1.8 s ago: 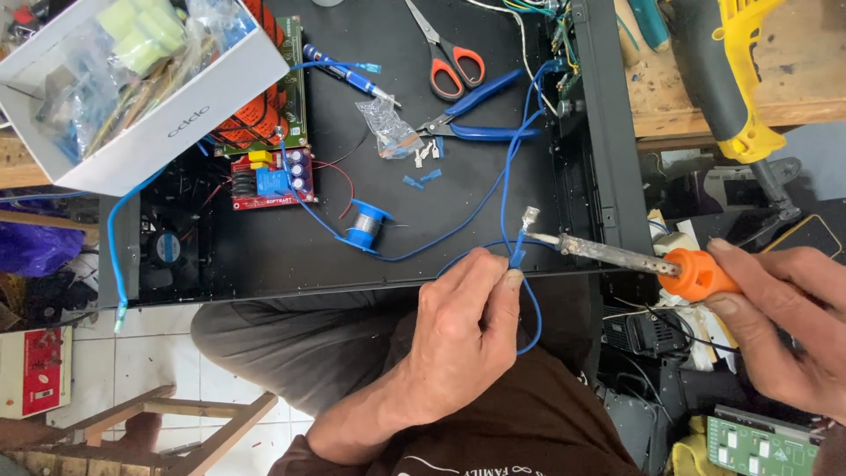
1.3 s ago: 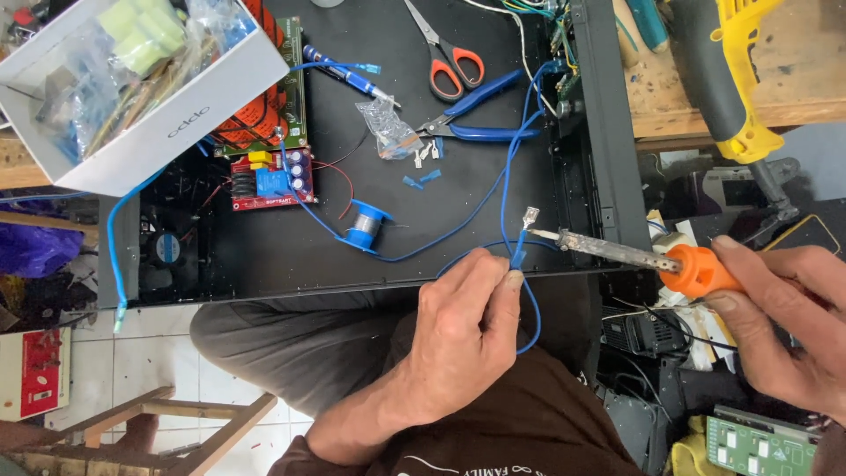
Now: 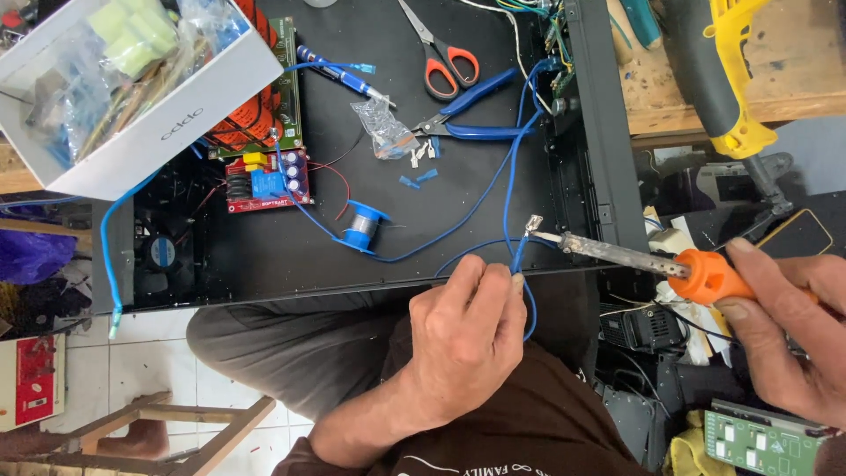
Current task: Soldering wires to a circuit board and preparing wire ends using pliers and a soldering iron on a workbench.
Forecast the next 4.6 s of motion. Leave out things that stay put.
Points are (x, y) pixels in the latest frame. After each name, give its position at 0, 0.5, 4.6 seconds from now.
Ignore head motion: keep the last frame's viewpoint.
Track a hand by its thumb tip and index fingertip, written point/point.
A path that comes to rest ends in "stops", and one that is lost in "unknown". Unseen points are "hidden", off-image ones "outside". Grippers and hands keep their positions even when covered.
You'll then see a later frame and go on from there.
blue wire with spade terminal: (506, 225) (507, 225) (335, 9)
left hand: (505, 272)/(499, 303) (500, 270)/(495, 306) (261, 86)/(269, 50)
right hand: (736, 313)/(738, 241) (727, 324)/(737, 251) (505, 55)/outside

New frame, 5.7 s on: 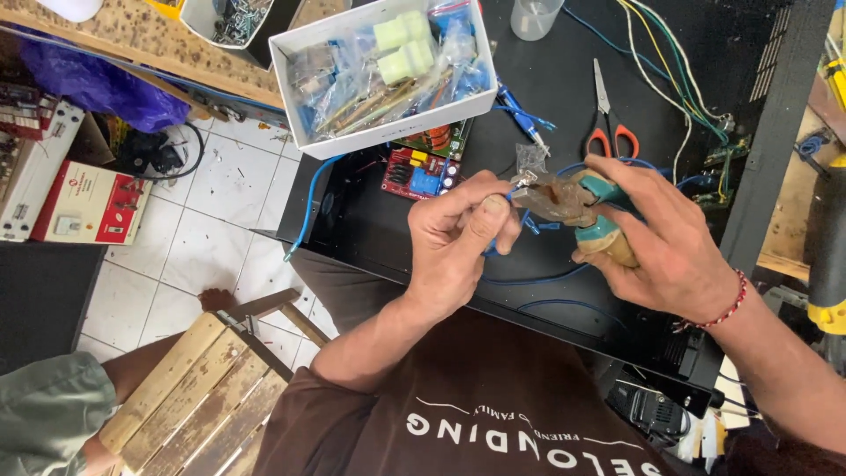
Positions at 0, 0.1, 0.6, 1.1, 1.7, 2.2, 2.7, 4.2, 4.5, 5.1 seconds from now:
rusty pliers with teal and tan handles: (588, 214) (589, 213) (591, 214) (594, 216) (593, 219) (585, 244) (583, 251) (577, 259) stops
blue wire with spade terminal: (571, 167) (574, 166) (577, 161) (579, 162) (592, 156) (581, 161) (565, 174) (557, 185) stops
left hand: (498, 209)/(512, 191) (501, 210)/(515, 191) (500, 204)/(522, 194) (506, 209)/(527, 200) (510, 215)/(519, 192) (505, 213)/(495, 196) (512, 211)/(504, 206) (501, 215)/(504, 219) stops
right hand: (573, 253)/(593, 208) (574, 253)/(591, 206) (579, 255)/(588, 210) (582, 254)/(597, 211) (590, 260)/(599, 228) (580, 291)/(588, 264) (573, 299)/(580, 272) (578, 317)/(571, 285) stops

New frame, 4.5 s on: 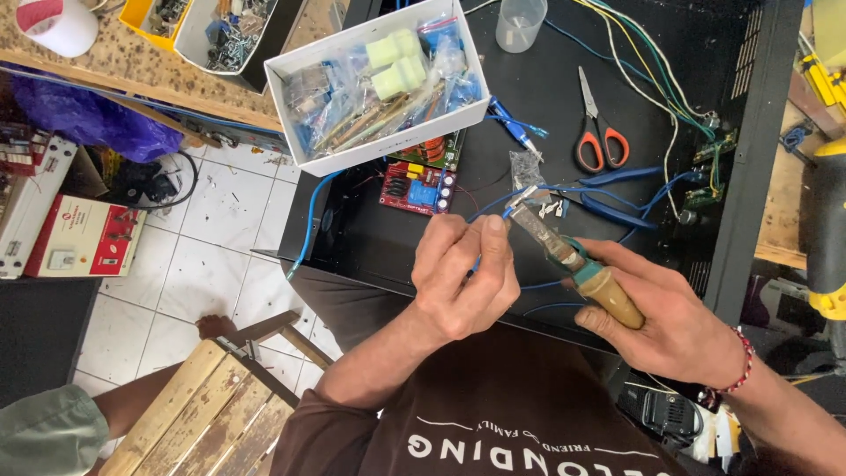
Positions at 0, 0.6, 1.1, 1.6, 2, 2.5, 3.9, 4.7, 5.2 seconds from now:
rusty pliers with teal and tan handles: (578, 262) (578, 261) (577, 265) (574, 263) (576, 262) (579, 255) (580, 252) (584, 243) (703, 219)
blue wire with spade terminal: (555, 186) (557, 186) (569, 181) (567, 184) (573, 183) (572, 184) (588, 191) (587, 186) (526, 206)
left hand: (495, 219)/(502, 223) (507, 218)/(502, 222) (502, 224)/(502, 223) (501, 227)/(504, 232) (504, 226)/(509, 231) (485, 218)/(496, 226) (488, 223)/(505, 234) (504, 210)/(514, 217) (415, 241)/(455, 245)
right hand: (581, 317)/(572, 285) (580, 315)/(575, 283) (581, 318)/(582, 286) (575, 314)/(584, 284) (574, 303)/(597, 292) (580, 307)/(583, 277) (578, 303)/(589, 275) (582, 296)/(590, 261) (686, 252)/(673, 238)

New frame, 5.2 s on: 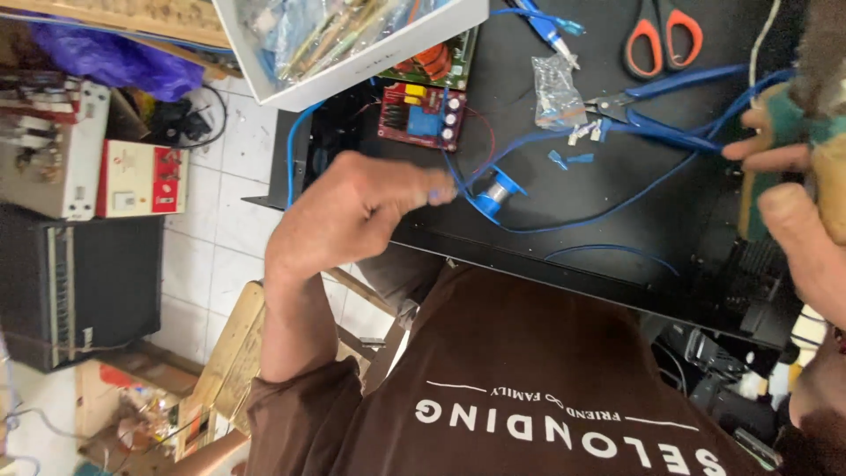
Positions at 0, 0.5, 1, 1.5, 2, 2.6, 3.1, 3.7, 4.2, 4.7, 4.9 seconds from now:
rusty pliers with teal and tan handles: (800, 139) (756, 136) (704, 153) (678, 145) (673, 118) (662, 128) (654, 134) (662, 141) (652, 161) (641, 174) (636, 170)
blue wire with spade terminal: (522, 140) (523, 254) stops
blue wire with spade terminal: (555, 227) (555, 227) (544, 221) (558, 227) (572, 227) (553, 258) (553, 262) (563, 263) (543, 246) (526, 147) (527, 140)
left hand: (396, 187)/(445, 190) (447, 164)/(436, 143) (443, 150)/(444, 130) (475, 111)/(475, 61) (511, 90)/(524, 43) (529, 95)/(561, 113) (539, 111)/(567, 103) (542, 120)/(564, 90) (543, 117)/(550, 94) (556, 121)/(557, 101) (556, 119)/(558, 104)
right hand: (763, 187)/(748, 165) (716, 206)/(709, 165) (687, 223)/(688, 183) (669, 210)/(720, 171) (658, 173)/(696, 132) (647, 177)/(691, 129) (645, 175)/(689, 137) (658, 187)/(681, 152) (641, 217)/(665, 184) (630, 238)/(667, 218) (624, 234)/(664, 211)

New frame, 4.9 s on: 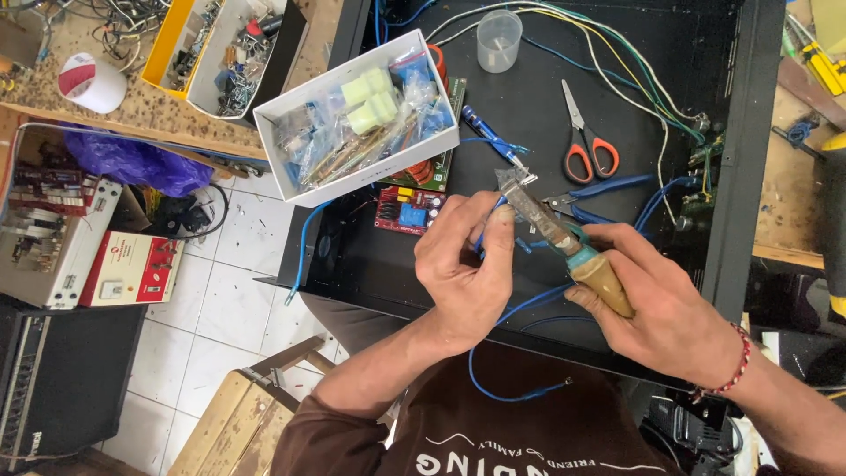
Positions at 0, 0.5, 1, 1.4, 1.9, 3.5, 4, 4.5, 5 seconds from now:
rusty pliers with teal and tan handles: (574, 249) (575, 248) (573, 244) (573, 242) (683, 213) hidden hidden hidden hidden
blue wire with spade terminal: (489, 227) (521, 320) (520, 319) (518, 321) (515, 317) (451, 302) (403, 255) (421, 275) (466, 295)
left hand: (504, 212)/(506, 203) (503, 211)/(509, 210) (489, 210)/(500, 203) (491, 215)/(503, 210) (466, 194)/(487, 194) (403, 237)/(386, 206) (365, 213)/(354, 188) (397, 199)/(387, 178) (433, 206)/(415, 185)
right hand: (572, 298)/(599, 279) (577, 284)/(600, 267) (574, 291)/(583, 260) (571, 282)/(601, 265) (672, 276)/(657, 260) (507, 289)/(502, 238) (414, 265)/(420, 281) (428, 181)/(427, 184) (446, 172)/(459, 190)

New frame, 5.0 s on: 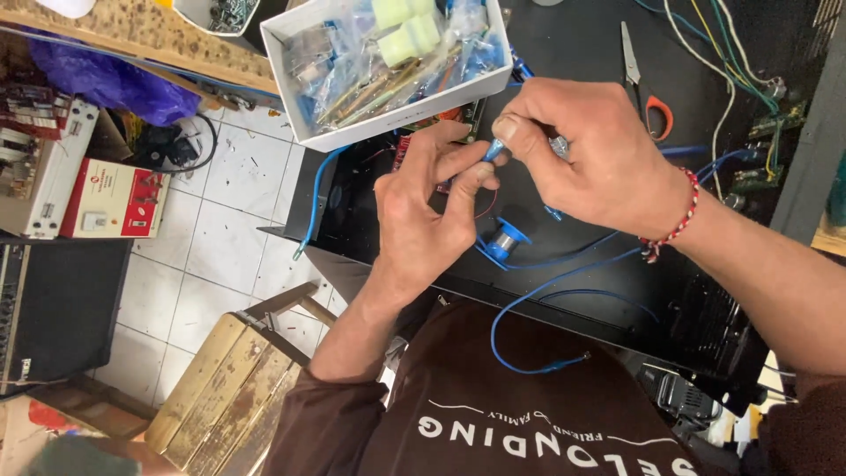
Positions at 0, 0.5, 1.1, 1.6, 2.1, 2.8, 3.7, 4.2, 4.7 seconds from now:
blue wire with spade terminal: (522, 300) (522, 300) (522, 300) (470, 200) (494, 98) (494, 182) (470, 206) (482, 192) (470, 192)
blue wire with spade terminal: (509, 266) (462, 228) (462, 217) (512, 239) stops
left hand: (484, 161)/(463, 133) (443, 146)/(419, 121) (384, 103)/(360, 86) (363, 177)/(356, 135) (471, 185)/(481, 174) (457, 161)/(458, 114) (443, 150)/(432, 159) (466, 166)/(458, 141) (448, 150)/(436, 121)
right hand: (504, 120)/(515, 144) (477, 200)/(470, 222) (495, 189)/(492, 194) (512, 197)/(534, 224) (536, 98)/(527, 127) (498, 178)/(494, 176) (477, 225)/(472, 240) (485, 209)/(487, 229) (475, 216)/(482, 239)

